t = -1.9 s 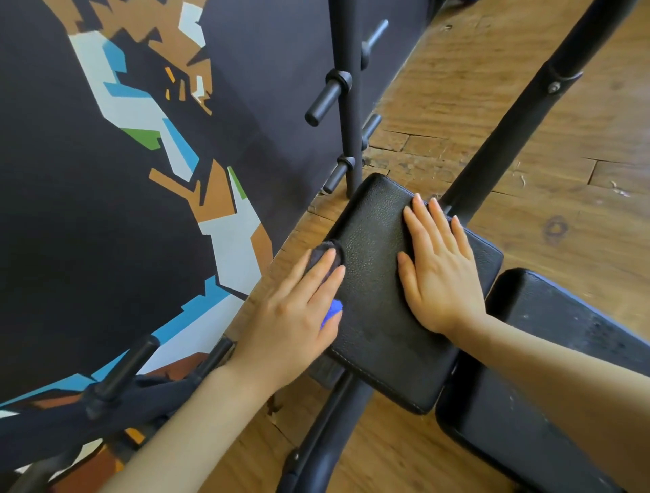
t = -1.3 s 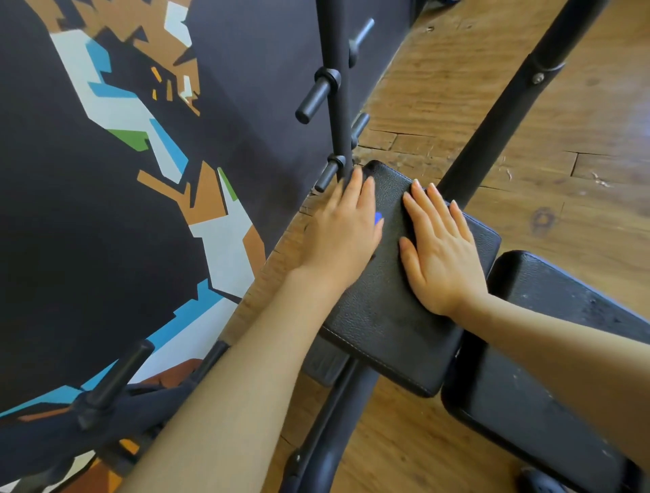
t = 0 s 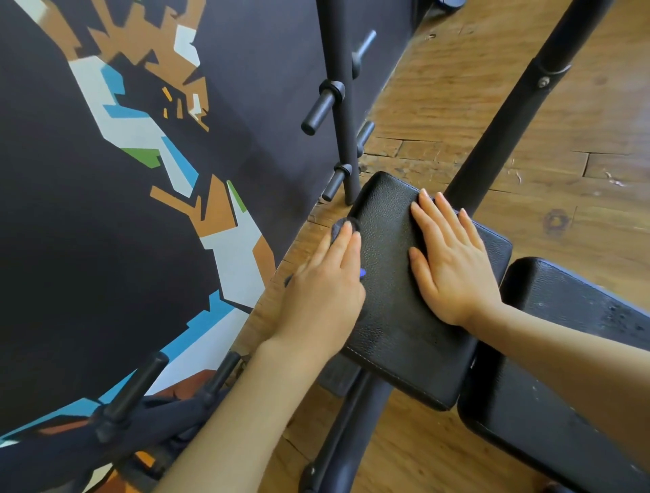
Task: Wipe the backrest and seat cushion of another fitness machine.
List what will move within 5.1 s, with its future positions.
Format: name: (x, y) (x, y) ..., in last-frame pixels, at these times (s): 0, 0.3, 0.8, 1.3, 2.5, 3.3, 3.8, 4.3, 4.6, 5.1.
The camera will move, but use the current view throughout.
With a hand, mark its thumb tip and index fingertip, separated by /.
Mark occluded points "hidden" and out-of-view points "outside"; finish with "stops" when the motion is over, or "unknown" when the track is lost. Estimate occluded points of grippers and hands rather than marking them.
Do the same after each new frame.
dark gray cleaning cloth with blue patch: (337, 250) (328, 254) (342, 236) (327, 272) (317, 301) (327, 300) (331, 293) (360, 268) (336, 296) (322, 306)
left hand: (353, 275)/(353, 229) (362, 277)/(358, 223) (370, 261)/(374, 212) (349, 307)/(349, 256) (335, 341)/(345, 292) (344, 331)/(367, 287) (377, 256)/(389, 216) (402, 220)/(409, 178) (371, 276)/(380, 235) (336, 299)/(340, 250)

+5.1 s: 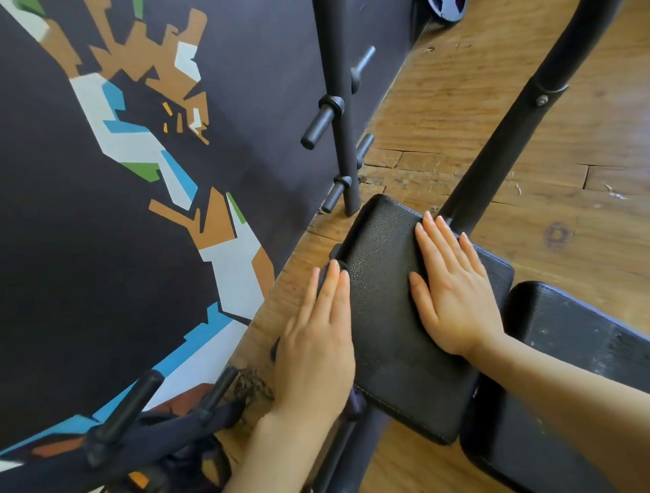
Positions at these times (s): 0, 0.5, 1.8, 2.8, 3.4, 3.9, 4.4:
dark gray cleaning cloth with blue patch: (319, 333) (303, 352) (452, 288) (435, 326) (424, 369) (423, 375) (414, 383)
left hand: (334, 325)/(338, 275) (334, 291)/(343, 245) (453, 298)/(473, 256) (405, 282)/(421, 249) stops
right hand: (411, 269)/(419, 223) (411, 269)/(418, 224) (483, 326)/(515, 270) (405, 353)/(430, 309) (394, 385)/(427, 340) (416, 397)/(434, 330) (391, 386)/(434, 345)

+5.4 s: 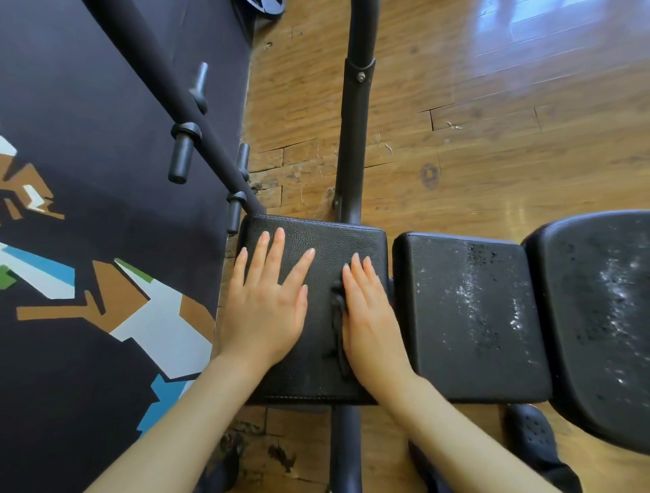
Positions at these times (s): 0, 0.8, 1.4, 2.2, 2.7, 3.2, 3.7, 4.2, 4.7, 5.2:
dark gray cleaning cloth with blue patch: (345, 319) (360, 321) (360, 287) (464, 303) (440, 264) (421, 256) (410, 290) (428, 288) (454, 289) (470, 298)
left hand: (297, 284)/(301, 248) (297, 284)/(302, 248) (298, 283)/(301, 247) (357, 263)/(351, 230) (357, 263)/(353, 231) (356, 263)/(352, 230) (356, 263)/(352, 230) (356, 264)/(355, 230) (358, 263)/(358, 231) (362, 266)/(361, 235)
right hand: (346, 302)/(349, 267) (365, 319)/(365, 282) (366, 272)/(377, 234) (458, 314)/(477, 274) (431, 260)/(452, 230) (415, 266)/(431, 235) (410, 314)/(419, 270) (418, 304)/(436, 266) (438, 306)/(463, 266) (453, 319)/(479, 277)

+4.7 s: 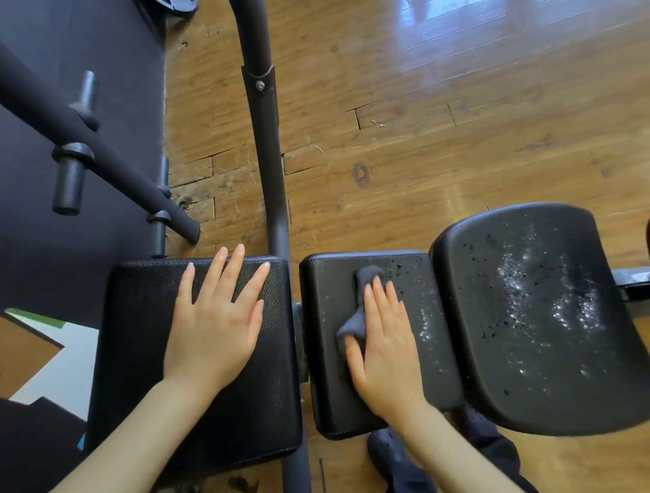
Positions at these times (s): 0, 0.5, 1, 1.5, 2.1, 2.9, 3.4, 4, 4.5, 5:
dark gray cleaning cloth with blue patch: (362, 310) (378, 317) (382, 322) (399, 335) (389, 340) (385, 333) (363, 372) (399, 313) (413, 304) (417, 315)
left hand: (255, 301)/(255, 263) (260, 302)/(260, 266) (292, 315)/(288, 281) (321, 343)/(320, 296) (333, 348)/(326, 299) (332, 347)/(325, 300) (320, 335)/(326, 297) stops
right hand: (347, 331)/(369, 285) (363, 342)/(386, 293) (369, 344)/(388, 296) (381, 361)/(404, 310) (373, 365)/(391, 309) (368, 356)/(390, 308) (342, 394)/(369, 337) (382, 321)/(407, 281) (397, 312)/(419, 273) (400, 325)/(423, 282)

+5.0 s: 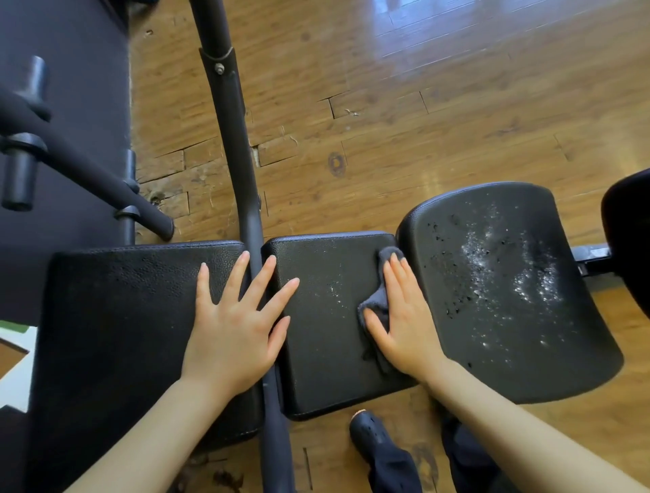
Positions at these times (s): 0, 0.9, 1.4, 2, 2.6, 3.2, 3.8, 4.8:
dark gray cleaning cloth with blue patch: (381, 295) (384, 325) (388, 333) (362, 310) (325, 305) (340, 345) (355, 307) (324, 313)
left hand: (283, 314)/(289, 276) (284, 315)/(286, 281) (287, 312)/(288, 278) (285, 314)/(286, 280) (286, 313)/(289, 281) (284, 316)/(274, 277) (284, 314)/(275, 277) (283, 315)/(269, 268)
right hand: (364, 306)/(386, 262) (373, 343)/(378, 291) (377, 355)/(382, 301) (349, 328)/(359, 278) (318, 323)/(324, 275) (330, 364)/(335, 311) (345, 319)/(354, 272) (316, 328)/(320, 276)

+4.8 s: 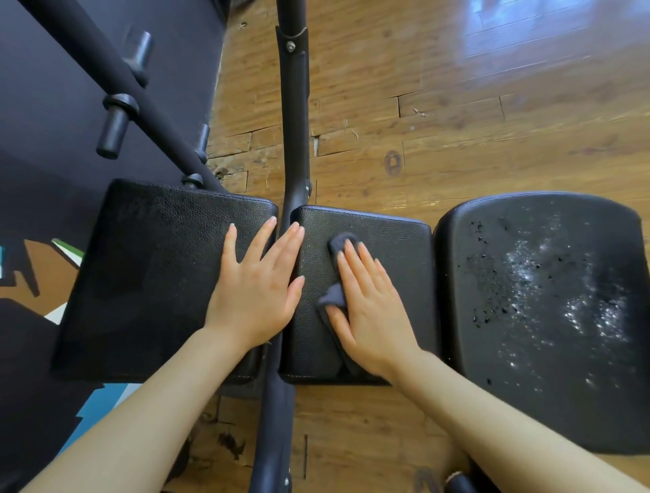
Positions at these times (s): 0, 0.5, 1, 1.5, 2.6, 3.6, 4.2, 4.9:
dark gray cleaning cloth with blue patch: (338, 287) (298, 261) (298, 272) (362, 318) (347, 310) (353, 334) (353, 292) (341, 292)
left hand: (297, 278)/(294, 231) (280, 279)/(286, 222) (290, 267)/(286, 223) (384, 343)/(367, 297) (344, 316)/(353, 273) (355, 337)/(363, 297) (366, 275)/(356, 247) (363, 272)/(349, 254)
right hand: (328, 299)/(342, 250) (292, 265)/(303, 222) (291, 265)/(298, 221) (409, 339)/(406, 270) (394, 284)/(406, 251) stops

